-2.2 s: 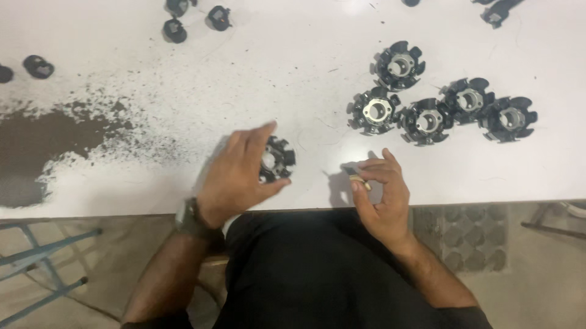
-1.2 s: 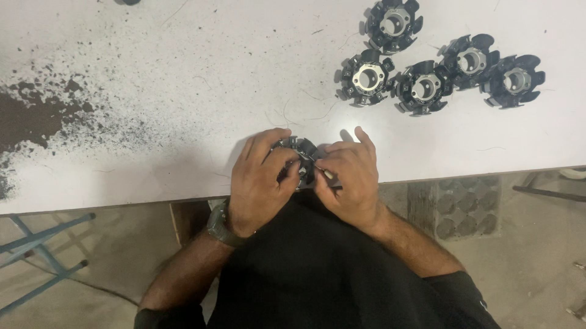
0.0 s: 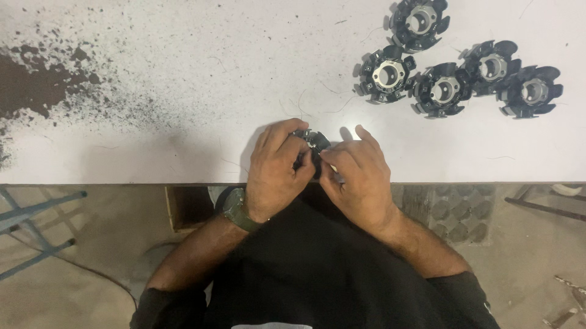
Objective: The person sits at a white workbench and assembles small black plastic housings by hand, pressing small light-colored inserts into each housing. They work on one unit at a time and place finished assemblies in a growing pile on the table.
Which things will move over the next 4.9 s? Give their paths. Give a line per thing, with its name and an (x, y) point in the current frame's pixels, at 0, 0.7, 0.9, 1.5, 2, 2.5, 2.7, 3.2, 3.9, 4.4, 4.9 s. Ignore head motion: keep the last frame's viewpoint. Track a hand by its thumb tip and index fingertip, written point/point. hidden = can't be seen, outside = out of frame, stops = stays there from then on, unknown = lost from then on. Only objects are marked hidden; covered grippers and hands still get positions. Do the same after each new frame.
black stator ring with metal hub: (305, 154) (304, 154) (299, 153) (300, 161) (301, 162) (307, 162) (310, 143) (391, 66) (472, 59) hidden hidden
black stator ring with metal hub: (387, 74) (387, 74) (387, 74) (387, 74) (387, 74) (387, 74) (387, 74) (412, 43) (503, 43) hidden hidden
black stator ring with metal hub: (419, 21) (419, 21) (419, 21) (419, 21) (419, 21) (419, 21) (419, 21) (422, 18) (496, 35) hidden hidden
bunch of three black stator rings: (489, 80) (489, 80) (489, 80) (489, 80) (489, 80) (489, 80) (489, 80) (493, 64) outside hidden hidden
small blade with yellowish handle: (331, 165) (341, 156) (333, 155) (328, 169) (322, 172) (360, 154) (376, 132) (376, 132) (376, 132) (376, 132) (394, 123)
left hand: (308, 155)/(304, 150) (295, 150)/(295, 140) (294, 147)/(298, 134) (294, 150)/(293, 139) (291, 160)/(290, 149) (322, 191)/(305, 131) (332, 171)/(327, 108) (400, 94)/(425, 16) (485, 90)/(533, 4) (380, 83)/(383, 19) (263, 119)/(253, 95)
right hand: (326, 163)/(327, 155) (325, 154)/(333, 145) (321, 152)/(328, 145) (317, 166)/(320, 159) (312, 169)/(318, 163) (346, 157)/(354, 150) (395, 127)/(420, 110) (439, 95)/(475, 83) (537, 97)/outside (436, 151)/(444, 137) (401, 119)/(406, 105)

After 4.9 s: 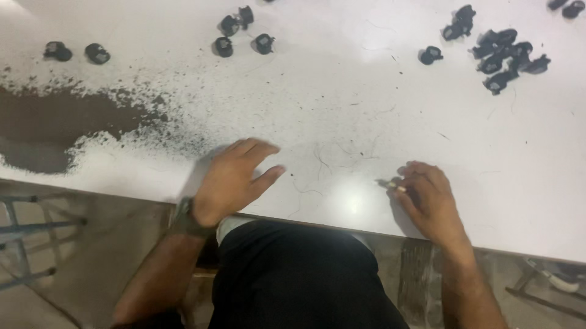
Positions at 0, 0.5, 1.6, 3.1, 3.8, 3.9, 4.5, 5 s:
small blade with yellowish handle: (392, 186) (299, 169) (373, 194) hidden (328, 223) (328, 222) (326, 225) (321, 219)
small black plastic housing: hidden hidden (296, 168) (326, 194) (319, 203) stops
left hand: (284, 167)/(279, 148) (294, 261)/(310, 215) (277, 135)/(284, 117) (311, 208)/(314, 194) (308, 214)/(307, 207) (308, 215)/(307, 208) (311, 213)/(309, 209) (306, 216)/(306, 212)
right hand: (398, 185)/(402, 174) (308, 170)/(300, 161) (370, 200)/(372, 191) (314, 215)/(327, 199) (324, 226)/(330, 222) (323, 225)/(329, 221) (319, 228)/(324, 224) (318, 228)/(321, 228)

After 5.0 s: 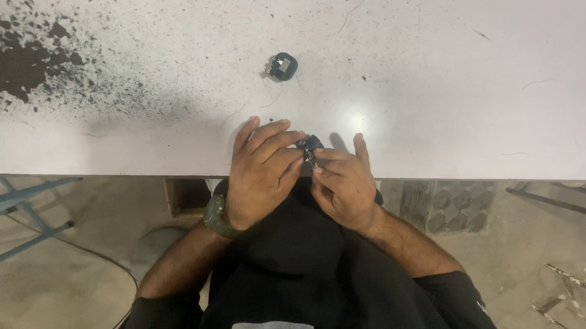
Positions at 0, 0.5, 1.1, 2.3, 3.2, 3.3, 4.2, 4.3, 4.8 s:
small blade with yellowish handle: (316, 165) (331, 159) (320, 130) (318, 135) (323, 175) (324, 175) (341, 115) (335, 123) (338, 160)
small black plastic housing: (310, 146) (311, 140) (307, 149) (311, 153) (312, 152) (313, 152) (430, 23) stops
small black plastic housing: (283, 67) (283, 67) (283, 67) (283, 67) (283, 67) (283, 67) (323, 137) (325, 144) (320, 146)
left hand: (300, 159)/(299, 155) (294, 161)/(287, 156) (296, 147)/(294, 144) (295, 166)/(299, 157) (300, 162)/(295, 158) (302, 162)/(297, 159) (307, 146)/(317, 130) (308, 154)/(318, 143) (309, 161)/(306, 151)
right hand: (316, 170)/(318, 172) (321, 164)/(322, 165) (304, 163)/(311, 140) (304, 170)/(313, 146) (317, 173)/(321, 168) (319, 171)/(322, 166) (322, 156)/(330, 127) (320, 158)/(327, 135) (334, 165)/(336, 159)

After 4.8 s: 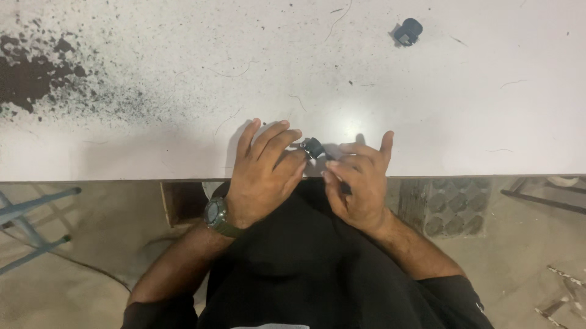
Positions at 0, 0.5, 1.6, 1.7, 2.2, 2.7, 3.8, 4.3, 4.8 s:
small blade with yellowish handle: (331, 163) (325, 175) (313, 161) (316, 160) (327, 133) (323, 135) (324, 177) (346, 163) (330, 129)
small black plastic housing: (312, 148) (312, 149) (312, 148) (313, 147) (313, 146) (309, 149) (317, 154) (326, 139) hidden
small black plastic housing: hidden hidden hidden hidden hidden hidden (9, 42) (9, 42) (53, 39)
left hand: (303, 164)/(300, 156) (300, 163)/(299, 160) (297, 164)/(299, 159) (292, 160)/(289, 154) (301, 142)/(296, 143) (287, 154)/(288, 150) (303, 160)/(297, 158) (313, 153)/(307, 153) (66, 6)/outside
right hand: (327, 168)/(328, 162) (317, 171)/(321, 167) (317, 168)/(313, 165) (320, 168)/(316, 165) (306, 160)/(315, 139) (300, 162)/(313, 145) (319, 177)/(323, 169) (342, 156)/(341, 147) (336, 133)/(339, 121)

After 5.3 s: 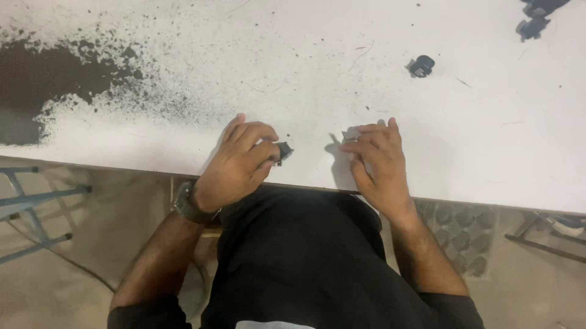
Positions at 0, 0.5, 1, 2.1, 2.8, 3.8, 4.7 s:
small blade with yellowish handle: (349, 142) (305, 124) (321, 143) (327, 188) (326, 195) (327, 156) (335, 161)
small black plastic housing: (283, 152) (287, 145) (303, 161) (317, 165) (315, 167) stops
left hand: (267, 161)/(274, 156) (290, 162)/(289, 131) (288, 172)/(293, 140) (307, 177)/(307, 174) (306, 177)/(304, 176) (305, 167)/(302, 165) (300, 175)/(296, 175)
right hand: (346, 157)/(337, 147) (299, 159)/(295, 130) (309, 175)/(315, 155) (322, 187)/(326, 180) (320, 189)/(323, 187) (309, 181)/(316, 161) (321, 186)/(325, 170)

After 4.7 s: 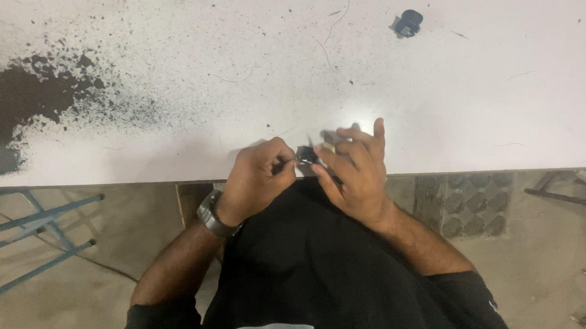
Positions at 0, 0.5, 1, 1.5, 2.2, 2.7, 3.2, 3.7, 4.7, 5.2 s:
small blade with yellowish handle: (328, 143) (326, 183) (349, 166) (375, 120) (322, 138) (324, 181) (320, 181) (315, 176) (327, 155) (323, 149)
small black plastic housing: (306, 155) (315, 160) (330, 141) (418, 29) stops
small black plastic housing: hidden hidden hidden outside (305, 154) (308, 157) (307, 158) (306, 157) (310, 167) (306, 163)
left hand: (293, 163)/(288, 163) (304, 168)/(299, 166) (318, 151)/(314, 149) outside (293, 167)/(293, 161) (298, 171)/(297, 169) (303, 169)/(300, 171) (297, 166)/(295, 167) (298, 174)/(295, 151) (288, 167)/(283, 154)
right hand: (316, 170)/(317, 154) (320, 181)/(323, 173) (346, 150)/(346, 144) (382, 128)/(375, 125) (308, 169)/(315, 150) (319, 180)/(322, 173) (313, 178)/(315, 173) (314, 181)/(316, 183) (308, 174)/(316, 157) (304, 173)/(315, 156)

